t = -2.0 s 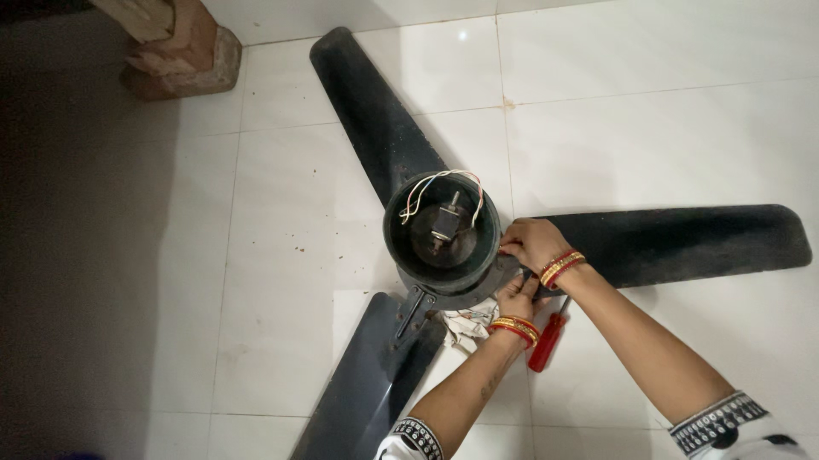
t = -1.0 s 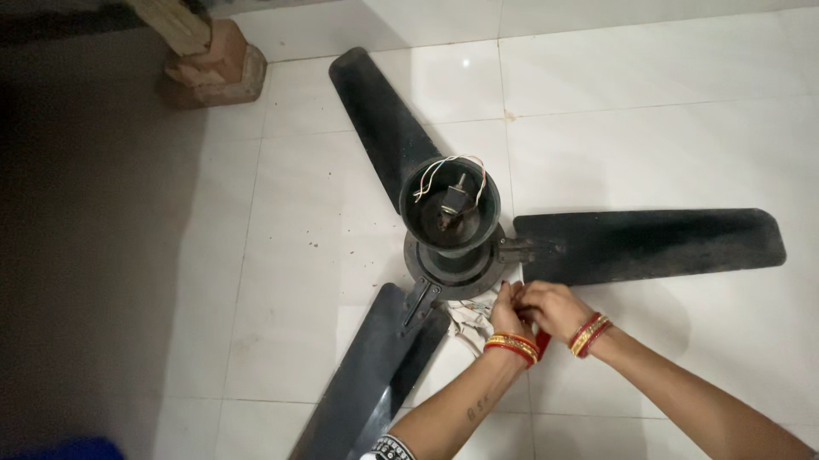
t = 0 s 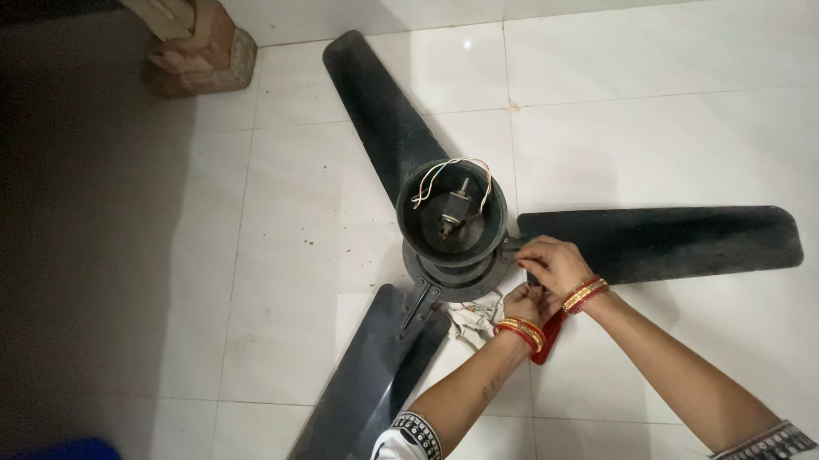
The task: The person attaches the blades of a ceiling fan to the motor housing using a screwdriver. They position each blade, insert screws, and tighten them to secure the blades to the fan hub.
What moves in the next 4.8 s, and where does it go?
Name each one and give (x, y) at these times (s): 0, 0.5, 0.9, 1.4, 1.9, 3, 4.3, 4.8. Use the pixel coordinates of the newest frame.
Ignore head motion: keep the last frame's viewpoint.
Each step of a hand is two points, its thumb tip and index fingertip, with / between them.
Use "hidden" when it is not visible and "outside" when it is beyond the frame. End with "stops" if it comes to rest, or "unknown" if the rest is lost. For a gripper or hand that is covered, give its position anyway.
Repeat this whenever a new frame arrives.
red-handled screwdriver: (549, 336) (549, 336) (549, 336) (549, 336) (550, 338) (582, 241) (561, 255) (561, 252)
black fan blade: (659, 244) (661, 256) (660, 255) (665, 257) (666, 259) (687, 269) stops
left hand: (535, 284)/(545, 286) (530, 282)/(539, 286) (527, 285)/(537, 287) (530, 283)/(537, 285) (535, 282)/(539, 288) (518, 264)/(512, 241) stops
right hand: (523, 261)/(519, 255) (512, 256)/(506, 251) (514, 257)/(503, 252) (500, 256)/(511, 251) (564, 344)/(552, 336) (592, 255)/(619, 230) (568, 275)/(565, 240) (567, 268)/(569, 234)

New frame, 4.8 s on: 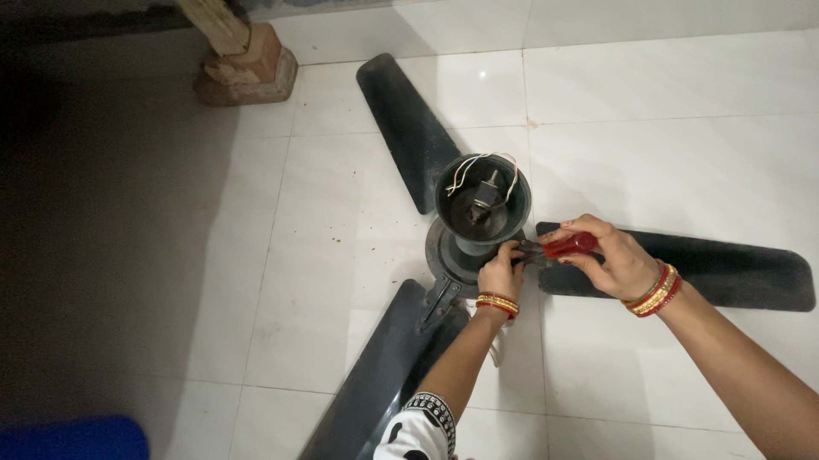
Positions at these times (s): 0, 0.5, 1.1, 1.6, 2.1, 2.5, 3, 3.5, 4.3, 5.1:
red-handled screwdriver: (561, 248) (558, 248) (546, 241) (543, 224) (543, 236) (541, 228) (540, 231) (548, 233) stops
right hand: (563, 257)/(564, 222) (561, 258)/(560, 224) (555, 251)/(549, 218) (556, 221)/(545, 188) (551, 224)/(544, 202) (548, 229)/(541, 197) (558, 229)/(538, 201) (545, 232)/(539, 193) (544, 236)/(539, 193) (557, 229)/(556, 177)

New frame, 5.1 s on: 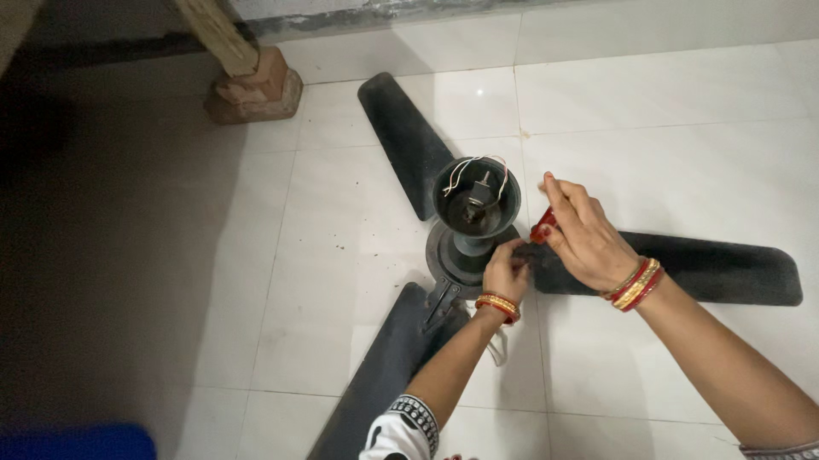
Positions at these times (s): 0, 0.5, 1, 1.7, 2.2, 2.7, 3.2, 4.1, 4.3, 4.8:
red-handled screwdriver: (541, 229) (532, 235) (527, 231) (543, 217) (548, 215) (554, 211) (553, 212) (568, 206) stops
left hand: (523, 266)/(520, 239) (546, 241)/(541, 223) (536, 239)/(531, 223) (511, 254)/(510, 226) (505, 273)/(499, 229) (506, 275)/(500, 227) (506, 275)/(501, 227) (519, 236)/(514, 238) (511, 237)/(509, 229) (506, 238)/(499, 214)
right hand: (545, 228)/(541, 179) (544, 236)/(519, 205) (531, 240)/(521, 206) (552, 219)/(545, 182) (560, 215)/(556, 177) (567, 211)/(565, 172) (565, 213)/(563, 176) (586, 205)/(585, 169) (584, 204)/(584, 167) (579, 209)/(579, 174)

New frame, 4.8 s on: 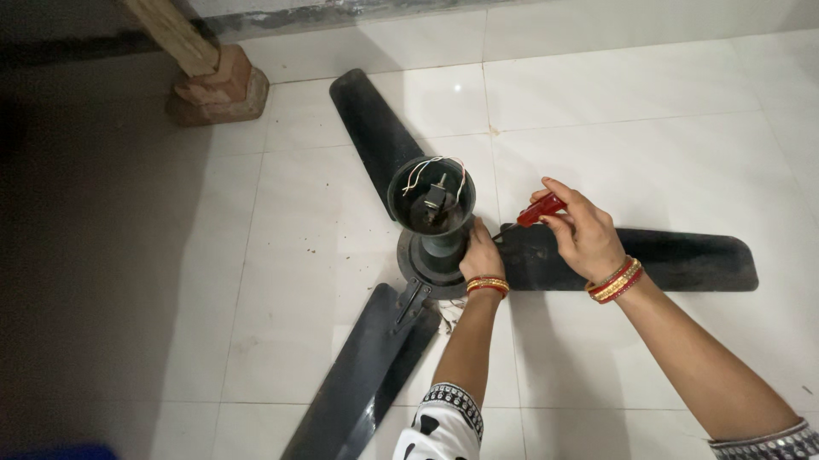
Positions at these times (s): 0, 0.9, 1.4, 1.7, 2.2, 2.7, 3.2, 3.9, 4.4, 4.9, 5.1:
red-handled screwdriver: (534, 213) (526, 217) (523, 217) (521, 217) (517, 213) (523, 212) (517, 213) (521, 212) (532, 213) (532, 212) (528, 207)
left hand: (482, 241)/(475, 217) (513, 285)/(494, 252) (512, 286)/(495, 253) (512, 285)/(495, 253) (512, 285)/(494, 252) (511, 285)/(494, 252) (511, 284)/(495, 251) (513, 284)/(495, 252) (496, 240)/(495, 239) (491, 237)/(488, 237) (488, 240)/(486, 237)
right hand: (548, 215)/(547, 179) (539, 219)/(533, 183) (536, 219)/(527, 183) (532, 219)/(523, 184) (532, 211)/(522, 176) (537, 211)/(528, 174) (528, 213)/(517, 179) (528, 198)/(529, 181) (541, 201)/(543, 187) (538, 200)/(541, 181) (548, 197)/(539, 171)

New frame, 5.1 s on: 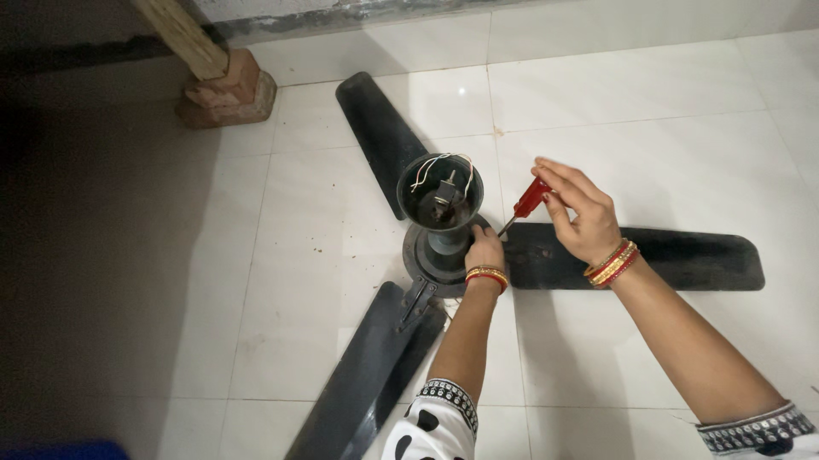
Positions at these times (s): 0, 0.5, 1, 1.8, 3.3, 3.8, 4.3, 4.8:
red-handled screwdriver: (526, 204) (529, 205) (537, 211) (552, 207) (559, 207) (562, 206) (560, 206) (555, 202)
right hand: (546, 195)/(536, 170) (551, 187)/(539, 174) (545, 197)/(553, 176) (574, 196)/(575, 178) (582, 197)/(583, 182) stops

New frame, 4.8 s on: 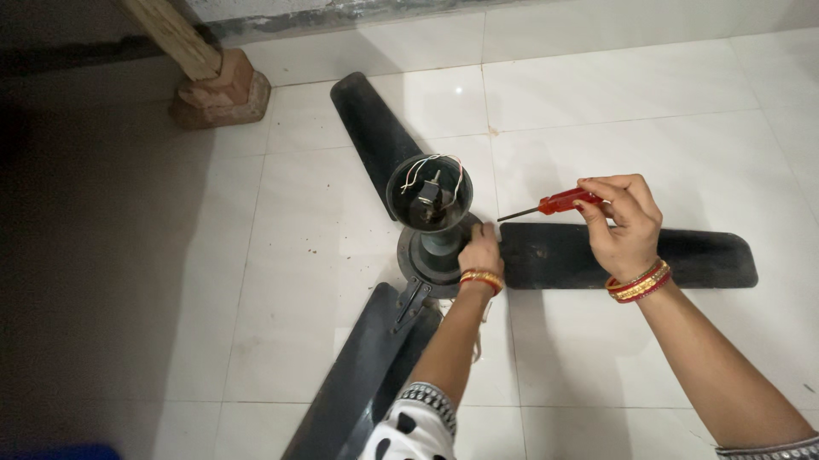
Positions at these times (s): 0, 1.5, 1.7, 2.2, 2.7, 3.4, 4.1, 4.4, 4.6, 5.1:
red-handled screwdriver: (553, 204) (517, 215) (518, 214) (505, 213) (498, 220) (498, 221) (506, 218) (501, 216) (501, 212) (499, 219)
left hand: (493, 249)/(490, 230) (484, 272)/(487, 248) stops
right hand: (580, 196)/(582, 181) (531, 207)/(526, 174) (532, 207)/(526, 175) (519, 211)/(502, 173) (504, 213)/(487, 189) (504, 213)/(489, 192) (516, 205)/(499, 184) (512, 211)/(496, 180) (508, 209)/(497, 181) (505, 207)/(493, 190)

